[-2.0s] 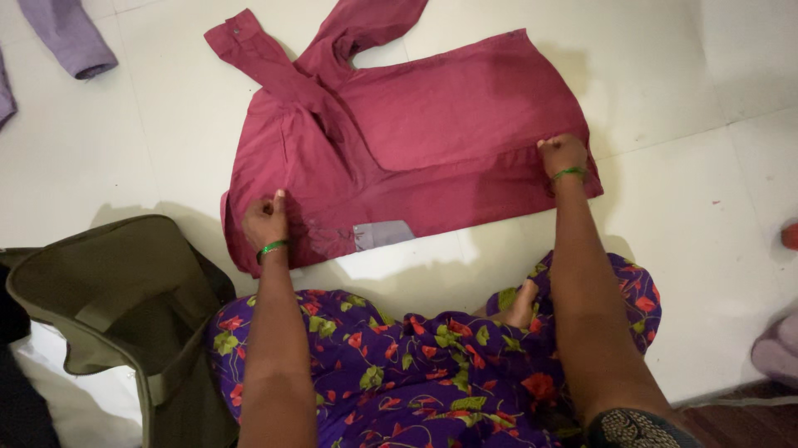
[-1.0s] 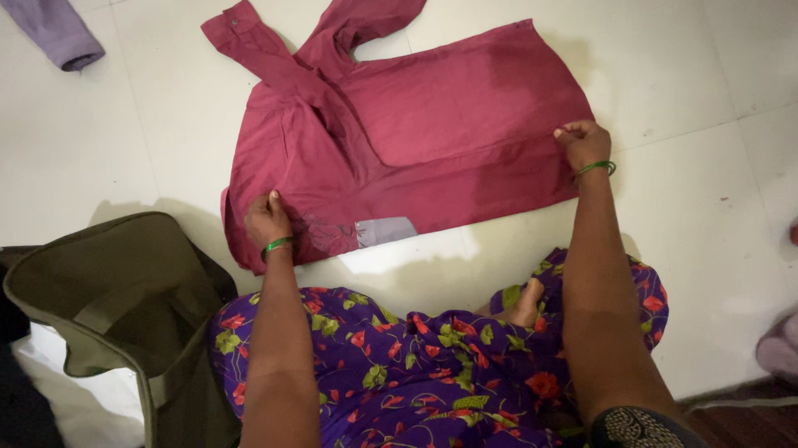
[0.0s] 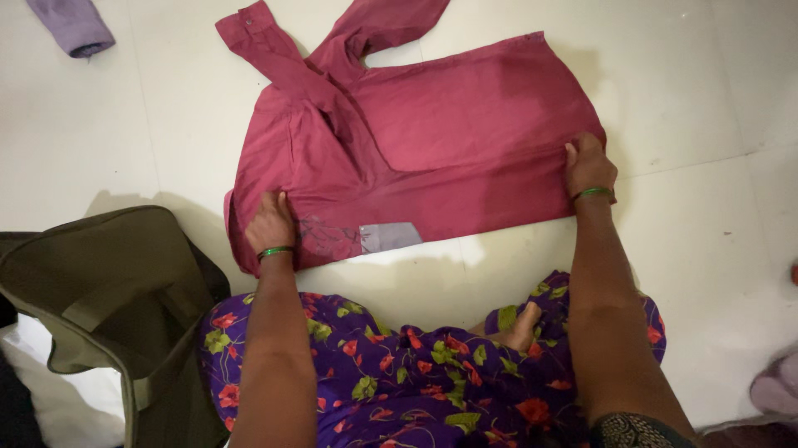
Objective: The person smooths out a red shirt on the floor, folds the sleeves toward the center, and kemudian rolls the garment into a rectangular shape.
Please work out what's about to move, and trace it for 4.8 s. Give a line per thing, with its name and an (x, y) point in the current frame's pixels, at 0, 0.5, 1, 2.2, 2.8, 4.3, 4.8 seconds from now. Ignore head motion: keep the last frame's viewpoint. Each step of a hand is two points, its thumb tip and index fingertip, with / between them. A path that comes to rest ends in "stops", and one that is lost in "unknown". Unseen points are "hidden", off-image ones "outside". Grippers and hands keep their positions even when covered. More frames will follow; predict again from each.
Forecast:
left hand: (283, 194)/(272, 202) (368, 213)/(376, 189) (387, 223)/(379, 185) (344, 250)/(331, 202) (323, 269)/(307, 198) (331, 276)/(314, 204) (369, 250)/(362, 208)
right hand: (569, 146)/(575, 141) (435, 198)/(435, 188) (501, 161)/(514, 126) (510, 167)/(524, 134) (509, 165)/(523, 132) (541, 178)/(561, 146) (538, 179)/(557, 147)

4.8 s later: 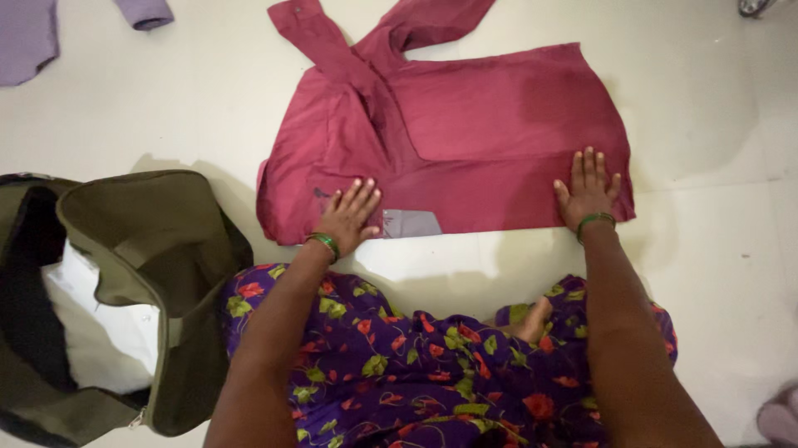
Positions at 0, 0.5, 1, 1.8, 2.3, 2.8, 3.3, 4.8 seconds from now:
red long-sleeved shirt: (441, 139) (438, 139) (441, 140) (439, 159) (444, 148) (443, 142) (431, 149) (433, 149)
left hand: (384, 230)/(382, 189) (339, 241)/(318, 182) (340, 237)/(331, 200) (319, 216)/(312, 200) (349, 197)/(342, 191) (356, 205)/(342, 190) (352, 207)/(324, 181) (365, 214)/(325, 176)
right hand: (557, 181)/(579, 152) (552, 178)/(576, 151) (544, 203)/(570, 177) (544, 243)/(570, 218) (430, 111)/(436, 110) (363, 60)/(364, 46) (519, 142)/(513, 139) (595, 163)/(594, 163)

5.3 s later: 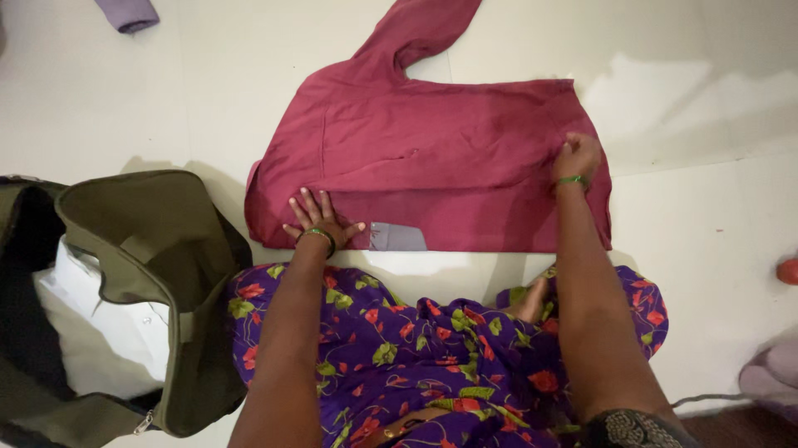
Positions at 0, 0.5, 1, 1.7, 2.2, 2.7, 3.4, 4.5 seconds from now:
left hand: (367, 227)/(323, 189) (368, 229)/(323, 190) (367, 230)/(324, 189) (367, 228)/(321, 186) (348, 211)/(318, 189) (333, 174)/(332, 183) (328, 202)/(329, 205) (319, 207)/(316, 206)
right hand: (567, 146)/(570, 138) (550, 125)/(537, 103) (571, 118)/(568, 111) (620, 145)/(614, 138) (601, 192)/(593, 191) (613, 134)/(610, 129) (604, 221)/(603, 213) (606, 221)/(612, 224)

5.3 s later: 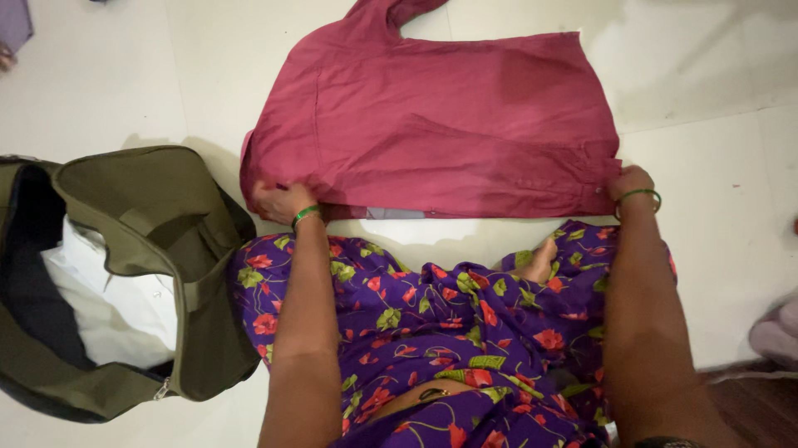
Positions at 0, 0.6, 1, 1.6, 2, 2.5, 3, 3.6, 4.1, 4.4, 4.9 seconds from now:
red long-sleeved shirt: (430, 122) (433, 122) (433, 119) (423, 125) (424, 124) (420, 126) (418, 126) (414, 125) (406, 125) (411, 121) (416, 119)
left hand: (288, 181)/(268, 179) (376, 137)/(369, 140) (369, 134)/(363, 135) (292, 159)/(286, 178) (304, 170)/(301, 189) (288, 177)/(285, 188) (286, 182)/(282, 186) (285, 183)/(271, 181) (309, 162)/(310, 152) (381, 180)/(388, 148) (388, 166)/(392, 133)
right hand: (611, 180)/(613, 177) (610, 166)/(612, 157) (613, 163)/(614, 156) (571, 160)/(568, 156) (568, 162)/(566, 159) (500, 116)/(502, 115) (383, 112)/(397, 107) (392, 105)/(388, 103) (398, 109)/(395, 105) (410, 186)/(413, 145) (415, 181)/(416, 140)

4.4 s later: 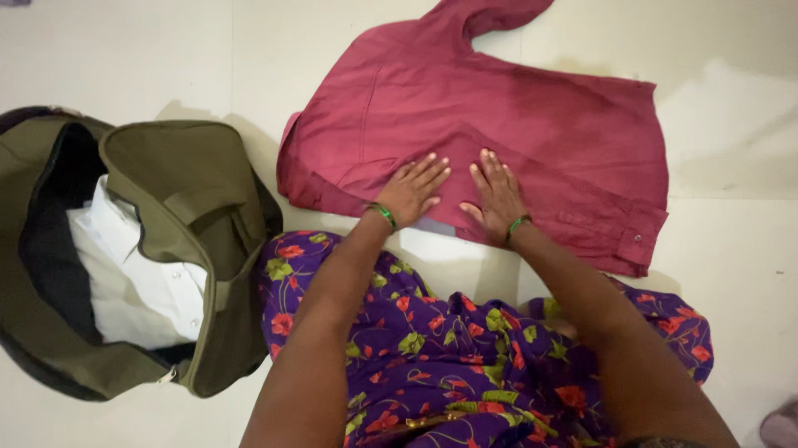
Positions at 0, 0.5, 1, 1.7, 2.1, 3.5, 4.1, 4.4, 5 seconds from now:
left hand: (434, 196)/(448, 165) (442, 182)/(453, 151) (438, 196)/(430, 142) (435, 206)/(429, 140) (436, 206)/(429, 140) (433, 209)/(428, 139) (455, 189)/(443, 134) (540, 220)/(551, 187) (431, 175)/(435, 144)
right hand: (460, 206)/(471, 166) (466, 202)/(476, 161) (477, 164)/(500, 134) (504, 137)/(510, 121) (494, 170)/(489, 166) (555, 219)/(581, 175) (568, 235)/(596, 184) stops

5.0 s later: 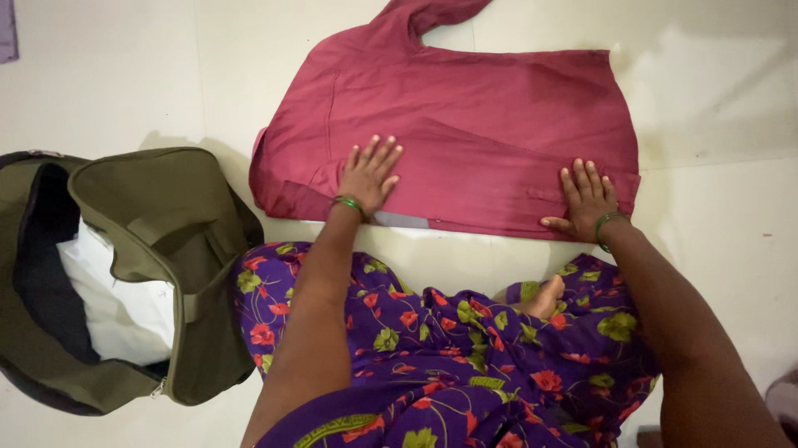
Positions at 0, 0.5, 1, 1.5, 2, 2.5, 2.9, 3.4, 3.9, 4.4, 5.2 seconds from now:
red long-sleeved shirt: (445, 136) (446, 139) (449, 136) (445, 143) (446, 157) stops
left hand: (398, 177)/(399, 146) (408, 197)/(412, 165) (383, 201)/(374, 164) (388, 229)/(404, 199) (396, 241)/(404, 230) (364, 140)/(356, 108) (371, 146)/(350, 110) (370, 146)/(351, 110) (389, 140)/(382, 105) (322, 132)/(311, 103) (356, 166)/(313, 111)
right hand: (543, 222)/(564, 169) (542, 225)/(564, 173) (544, 224)/(566, 171) (536, 243)/(529, 214) (538, 240)/(541, 231) (404, 158)/(403, 128) (453, 131)/(455, 96) (538, 105)/(568, 72) (501, 135)/(529, 97) stops

